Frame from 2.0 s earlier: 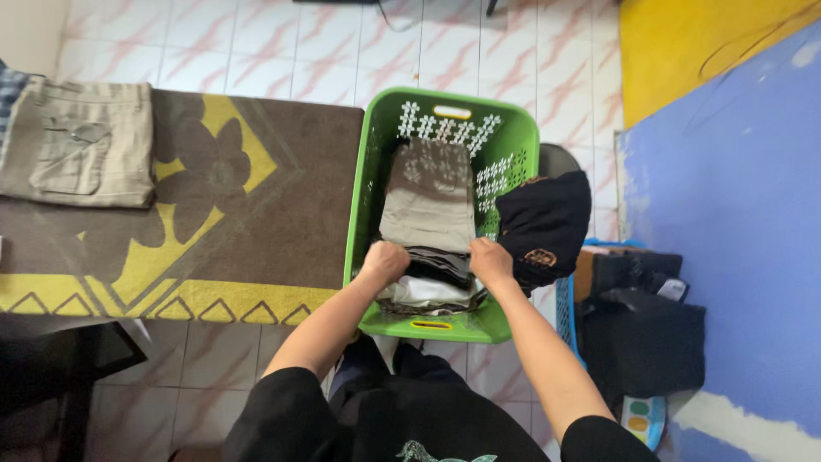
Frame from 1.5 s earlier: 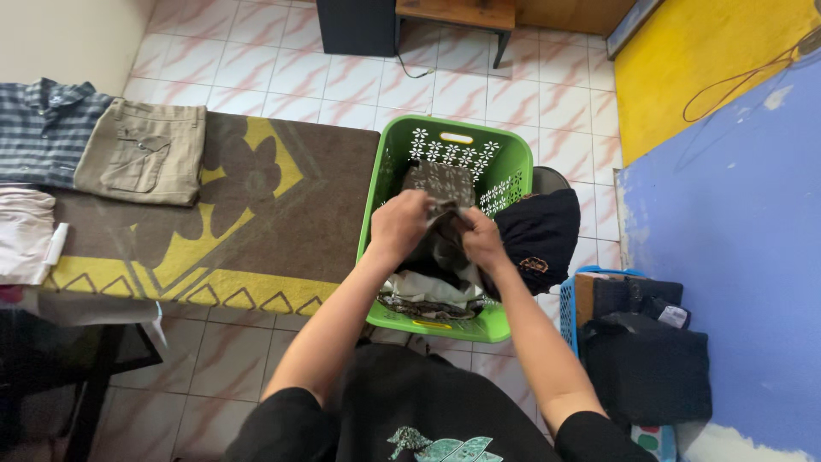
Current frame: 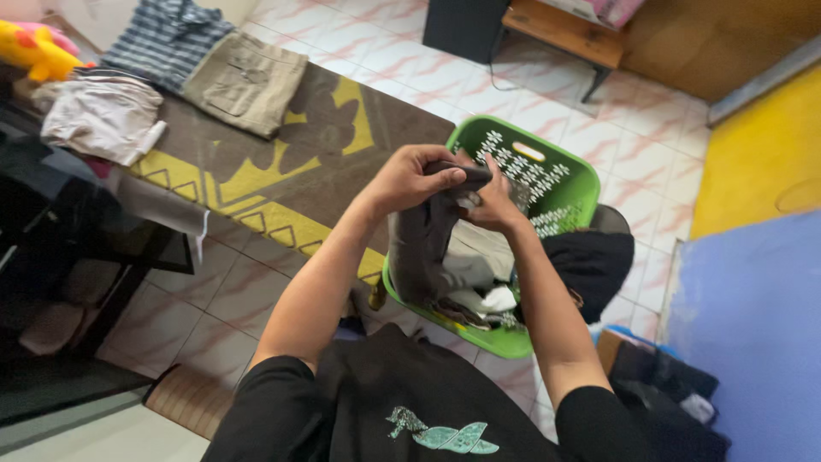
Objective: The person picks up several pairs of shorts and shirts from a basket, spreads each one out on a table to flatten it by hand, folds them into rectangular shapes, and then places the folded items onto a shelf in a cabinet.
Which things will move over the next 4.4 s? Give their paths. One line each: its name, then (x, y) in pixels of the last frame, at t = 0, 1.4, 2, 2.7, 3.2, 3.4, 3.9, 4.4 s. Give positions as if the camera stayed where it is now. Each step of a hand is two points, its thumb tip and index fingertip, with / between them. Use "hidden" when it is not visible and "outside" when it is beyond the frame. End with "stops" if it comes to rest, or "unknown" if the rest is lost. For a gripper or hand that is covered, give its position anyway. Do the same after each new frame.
gray cargo shorts: (423, 231) (385, 179) (331, 156) (314, 171) (274, 169) (261, 166) (277, 204) (364, 183)
left hand: (458, 177)/(458, 174) (409, 107)/(412, 90) (223, 58)/(204, 52) (186, 164)/(211, 161) (129, 126)/(114, 117) (107, 80)/(95, 74) (176, 74)/(179, 80) (327, 61)/(324, 72)
right hand: (456, 210)/(465, 162) (430, 132)/(452, 98) (492, 134)/(492, 121) (485, 124)/(486, 107) (454, 162)/(457, 150) (471, 171)/(469, 172) (439, 175)/(442, 179) (477, 129)/(478, 134)

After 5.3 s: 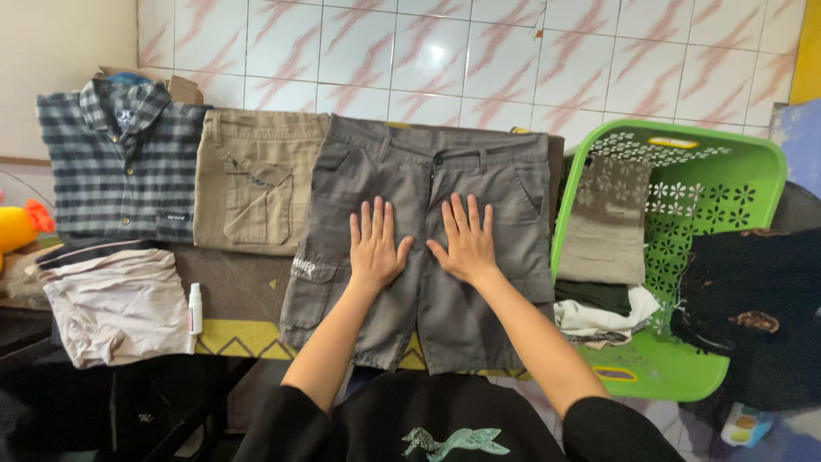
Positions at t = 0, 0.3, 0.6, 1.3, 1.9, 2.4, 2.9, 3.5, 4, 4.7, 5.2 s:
small white spray bottle: (195, 309) (195, 309) (195, 309) (195, 309) (290, 314) (360, 329) hidden hidden hidden hidden hidden
left hand: (410, 238)/(386, 204) (408, 263)/(386, 226) (408, 301)/(390, 261) (259, 305)/(219, 298) (305, 318)/(292, 306) (338, 319)/(351, 307) (382, 323)/(400, 304) (468, 309)/(473, 291) (512, 342)/(517, 357) (543, 406)/(546, 395) (472, 409)/(480, 384)
right hand: (428, 244)/(446, 202) (431, 267)/(453, 226) (426, 301)/(446, 263) (396, 303)/(413, 268) (318, 327)/(323, 305) (364, 312)/(356, 312) (393, 322)/(386, 323) (481, 310)/(467, 315) (525, 345)/(511, 349) (557, 415)/(533, 400) (483, 406)/(468, 397)

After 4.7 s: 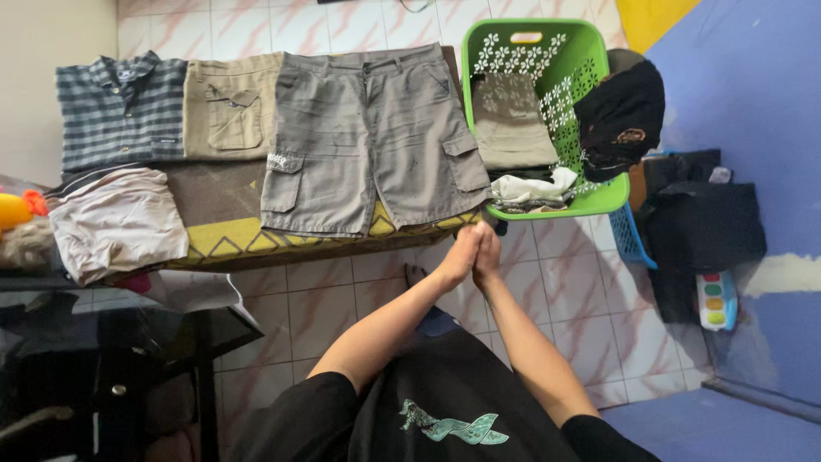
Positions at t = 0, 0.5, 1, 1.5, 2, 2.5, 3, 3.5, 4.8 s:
small white spray bottle: hidden hidden hidden (385, 233) (288, 204) (202, 206) stops
left hand: (478, 227)/(484, 232) (416, 230)/(423, 223) (372, 240)/(386, 237) (385, 231)/(392, 226) (291, 199)/(292, 203) (211, 207)/(204, 208) (258, 191)/(231, 174) (385, 213)/(376, 194) (434, 162)/(430, 163)
right hand: (489, 227)/(472, 231) (423, 223)/(415, 233) (379, 234)/(376, 248) (399, 227)/(394, 232) (304, 215)/(304, 208) (258, 201)/(259, 196) (313, 185)/(316, 181) (445, 150)/(450, 137) (438, 103)/(435, 109)

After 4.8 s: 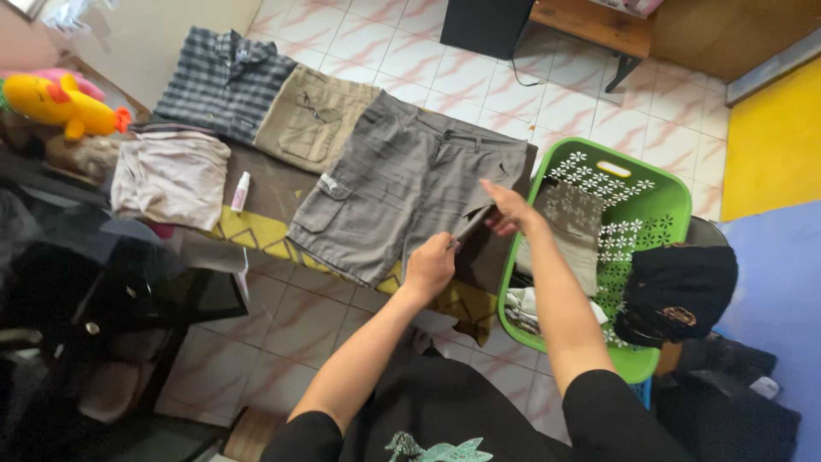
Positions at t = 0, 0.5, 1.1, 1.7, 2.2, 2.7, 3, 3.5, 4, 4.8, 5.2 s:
gray cargo shorts: (410, 193) (393, 184) (376, 189) (382, 183) (382, 181) (381, 182) (383, 187) (373, 178) (394, 95) (406, 202) (410, 206)
left hand: (456, 244)/(451, 243) (434, 238)/(432, 234) (320, 240)/(322, 247) (298, 223)/(293, 224) (320, 180)/(321, 176) (327, 186)/(319, 191) (326, 209)/(316, 208) (302, 202)/(296, 200) (274, 137)/(268, 143) (352, 263)/(334, 246) (397, 237)/(374, 210)
right hand: (487, 185)/(483, 185) (507, 141)/(526, 138) (433, 101)/(429, 97) (397, 89)/(401, 81) (396, 93)/(388, 89) (388, 85)/(382, 84) (391, 91)/(386, 95) (434, 77)/(433, 76) (521, 63)/(512, 64) (491, 248)/(489, 235) (428, 242)/(437, 206)

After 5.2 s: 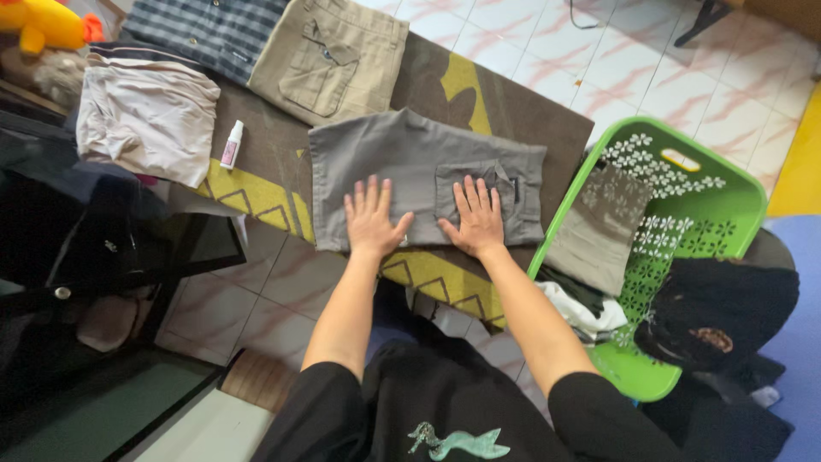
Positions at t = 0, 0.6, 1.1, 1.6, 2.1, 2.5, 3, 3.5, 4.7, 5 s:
left hand: (408, 215)/(384, 181) (317, 138)/(293, 124) (324, 134)/(313, 126) (326, 141)/(318, 130) (316, 159)/(320, 147) (327, 189)/(330, 176) (333, 198)/(334, 185) (312, 135)/(315, 118) (380, 176)/(372, 138) (355, 172)/(338, 140)
right hand: (442, 223)/(457, 184) (422, 194)/(439, 157) (396, 167)/(403, 131) (416, 114)/(401, 112) (408, 127)/(401, 118) (412, 146)/(409, 142) (417, 161)/(412, 148) (408, 124)/(407, 118) (404, 164)/(383, 141) (398, 183)/(385, 146)

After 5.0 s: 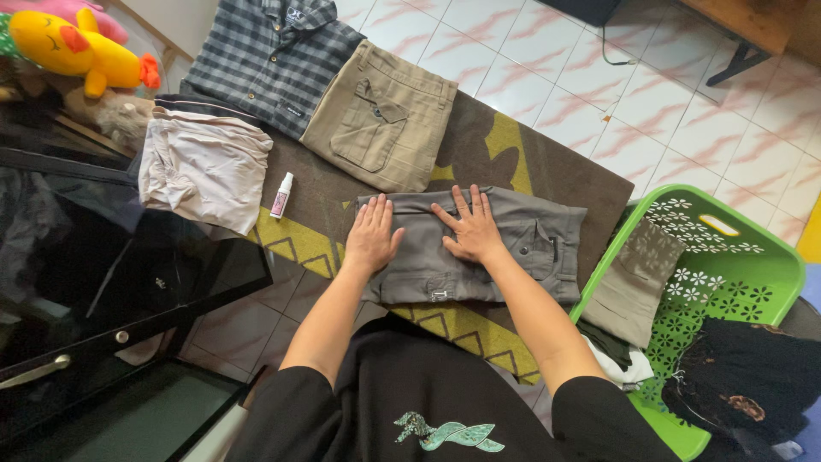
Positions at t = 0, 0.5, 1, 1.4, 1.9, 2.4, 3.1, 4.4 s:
gray cargo shorts: (470, 246) (470, 246) (469, 253) (462, 255) (433, 245) (433, 238) (427, 238) (509, 227)
left hand: (404, 230)/(389, 198) (453, 241)/(452, 210) (461, 255)/(454, 214) (460, 255)/(458, 213) (420, 238)/(427, 224) (369, 187)/(380, 193) (385, 204)/(383, 191) (502, 168)/(495, 170)
right hand: (443, 240)/(433, 205) (507, 231)/(526, 206) (561, 271)/(563, 252) (523, 277)/(540, 235) (400, 274)/(412, 231) (378, 264)/(397, 231) (352, 293)/(359, 277) (580, 228)/(597, 216)

